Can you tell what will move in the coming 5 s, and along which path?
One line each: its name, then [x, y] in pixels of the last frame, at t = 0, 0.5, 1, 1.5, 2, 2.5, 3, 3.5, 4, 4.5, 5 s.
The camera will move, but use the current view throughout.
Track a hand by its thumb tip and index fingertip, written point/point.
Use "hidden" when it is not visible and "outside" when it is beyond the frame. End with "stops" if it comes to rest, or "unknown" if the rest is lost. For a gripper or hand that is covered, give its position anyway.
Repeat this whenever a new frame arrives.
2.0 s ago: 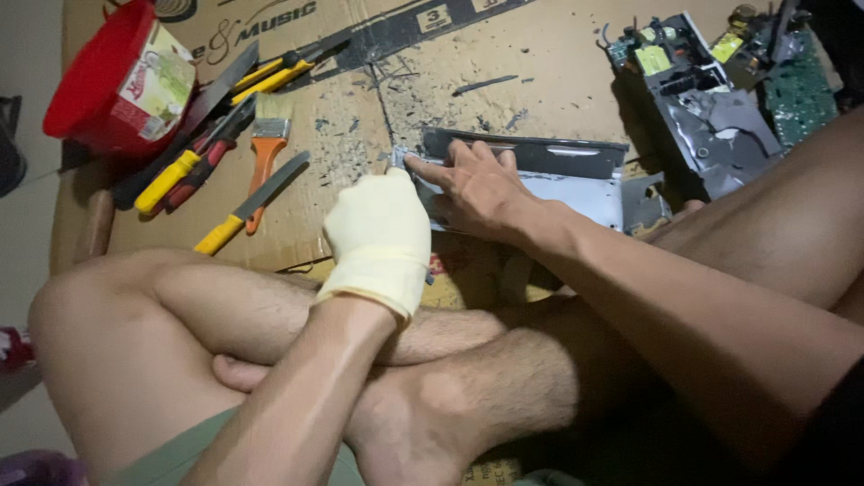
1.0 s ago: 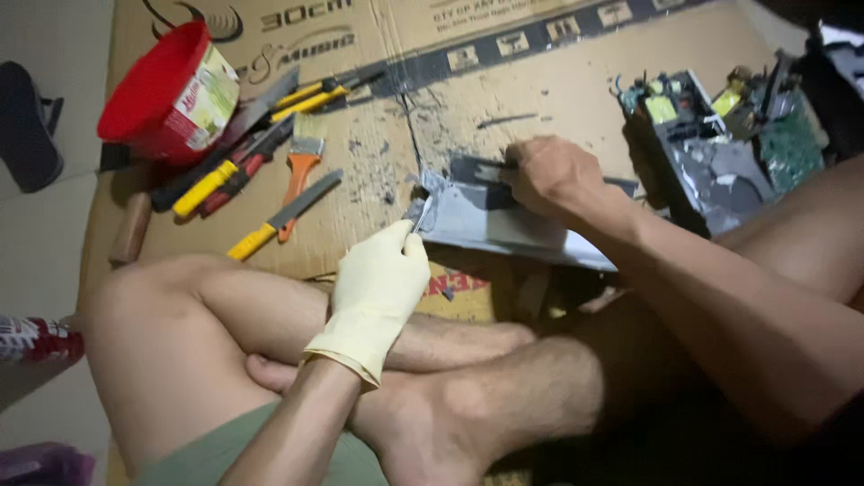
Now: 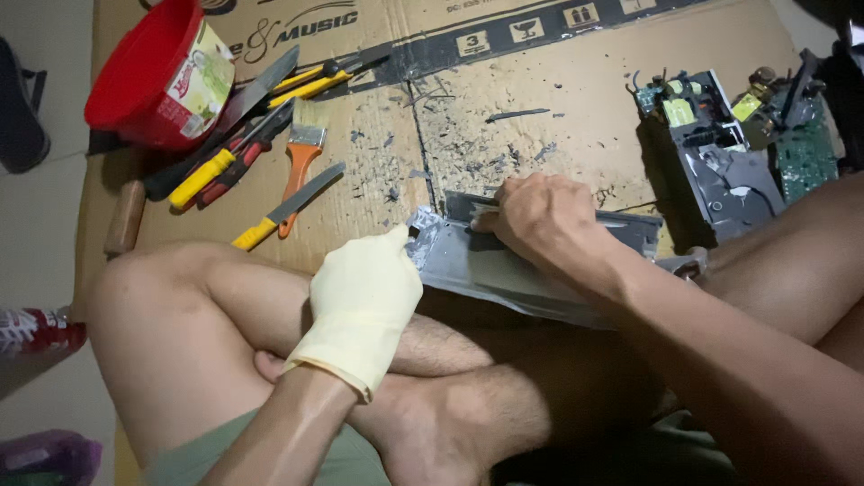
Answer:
left hand: [397, 260]/[411, 247] [411, 249]/[414, 265] [412, 255]/[416, 267] [408, 253]/[411, 261] [410, 255]/[412, 267] [409, 260]/[411, 266] [410, 265]/[412, 268] [412, 270]/[415, 271] [413, 270]/[416, 270] [423, 276]/[425, 272] [420, 275]/[424, 269]
right hand: [512, 192]/[540, 209] [520, 199]/[536, 209] [495, 200]/[530, 204] [509, 194]/[526, 203] [523, 198]/[531, 207] [514, 201]/[529, 209] [510, 206]/[524, 212] [498, 200]/[523, 205] [476, 222]/[527, 211] stops

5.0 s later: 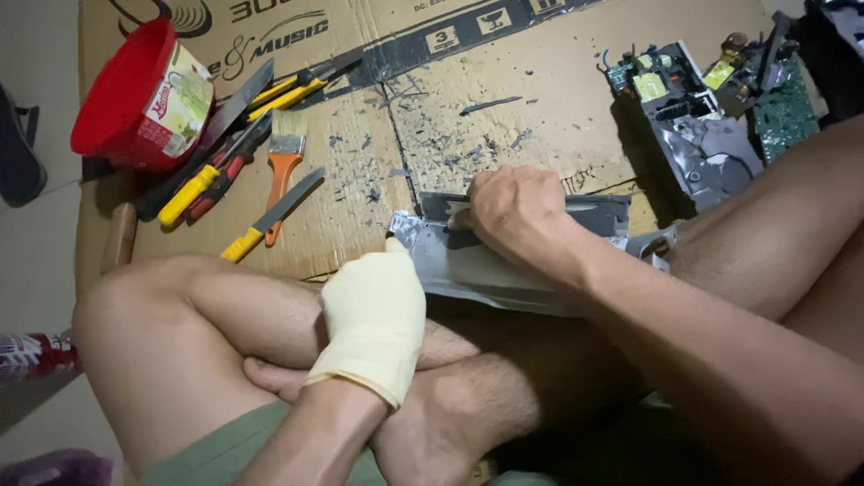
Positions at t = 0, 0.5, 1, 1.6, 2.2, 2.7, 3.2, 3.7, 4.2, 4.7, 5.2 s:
left hand: [400, 271]/[406, 265] [404, 270]/[410, 261] [406, 262]/[411, 252] [400, 263]/[407, 251] [402, 259]/[408, 244] [395, 257]/[402, 238] [374, 266]/[383, 245] [397, 273]/[389, 269] [399, 267]/[404, 251] [374, 273]/[387, 245] [376, 264]/[387, 236]
right hand: [456, 216]/[502, 205] [464, 197]/[498, 195] [480, 195]/[499, 200] [466, 202]/[499, 198] [446, 226]/[507, 209] [465, 210]/[501, 205] [472, 197]/[500, 203] [458, 209]/[495, 198] [470, 196]/[499, 196] [460, 211]/[491, 200] [467, 194]/[497, 196]

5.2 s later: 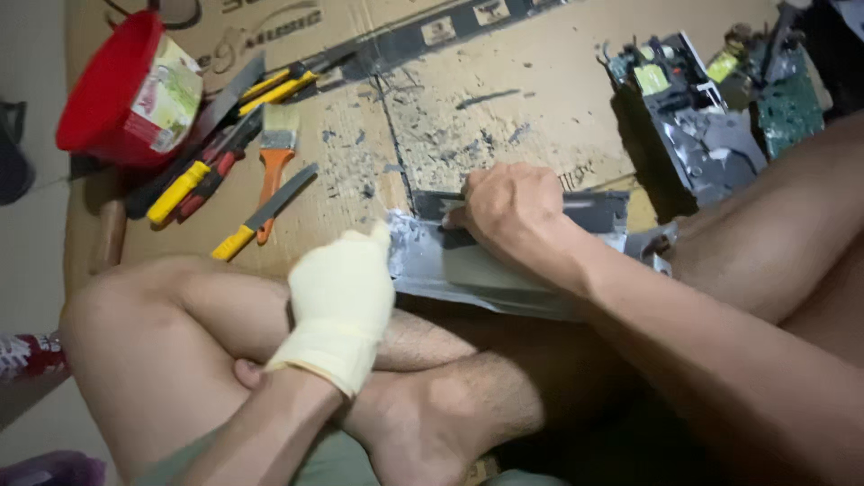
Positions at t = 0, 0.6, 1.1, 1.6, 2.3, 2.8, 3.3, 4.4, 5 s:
left hand: [374, 262]/[385, 233] [359, 266]/[377, 233] [370, 278]/[382, 233] [374, 276]/[388, 233] [373, 278]/[390, 234] stops
right hand: [466, 190]/[496, 193] [460, 207]/[496, 199] [463, 221]/[496, 202] [455, 209]/[493, 193] [468, 212]/[499, 195] [458, 226]/[494, 198] [459, 209]/[491, 197] [456, 209]/[495, 197] [425, 249]/[448, 204]

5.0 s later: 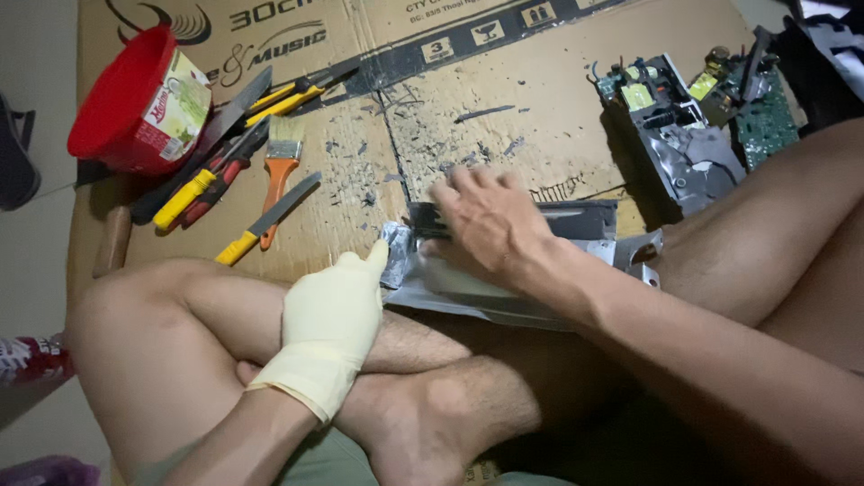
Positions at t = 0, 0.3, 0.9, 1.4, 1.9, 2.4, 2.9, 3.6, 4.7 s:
left hand: [369, 289]/[385, 250] [359, 289]/[382, 252] [355, 290]/[373, 261] [379, 280]/[386, 267] [375, 285]/[384, 281] [383, 278]/[395, 283] [381, 284]/[393, 287] [395, 282]/[406, 283] [375, 282]/[393, 274]
right hand: [424, 256]/[446, 214] [405, 305]/[424, 232] [400, 316]/[427, 228] [399, 322]/[425, 233] [399, 323]/[426, 234] stops

